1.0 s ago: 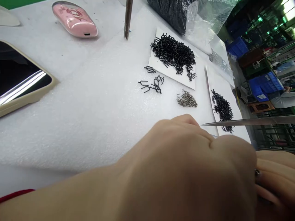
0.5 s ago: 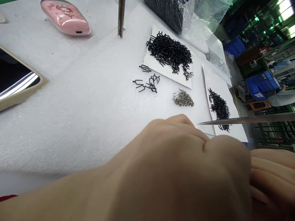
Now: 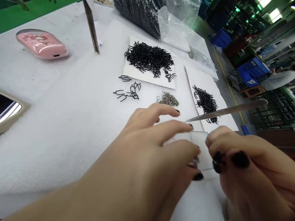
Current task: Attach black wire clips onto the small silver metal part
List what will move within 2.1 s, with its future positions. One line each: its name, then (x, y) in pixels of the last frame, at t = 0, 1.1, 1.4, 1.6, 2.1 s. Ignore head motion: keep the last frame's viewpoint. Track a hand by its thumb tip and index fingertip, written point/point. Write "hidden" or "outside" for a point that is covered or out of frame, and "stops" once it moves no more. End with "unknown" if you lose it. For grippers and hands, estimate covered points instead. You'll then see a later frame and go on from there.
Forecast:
small silver metal part: (195, 161) (204, 160) (204, 158) (201, 155) (200, 155)
left hand: (192, 159)/(204, 162) (185, 152)/(206, 171) (182, 154)/(209, 173) (181, 153)/(206, 178) (182, 156)/(206, 179)

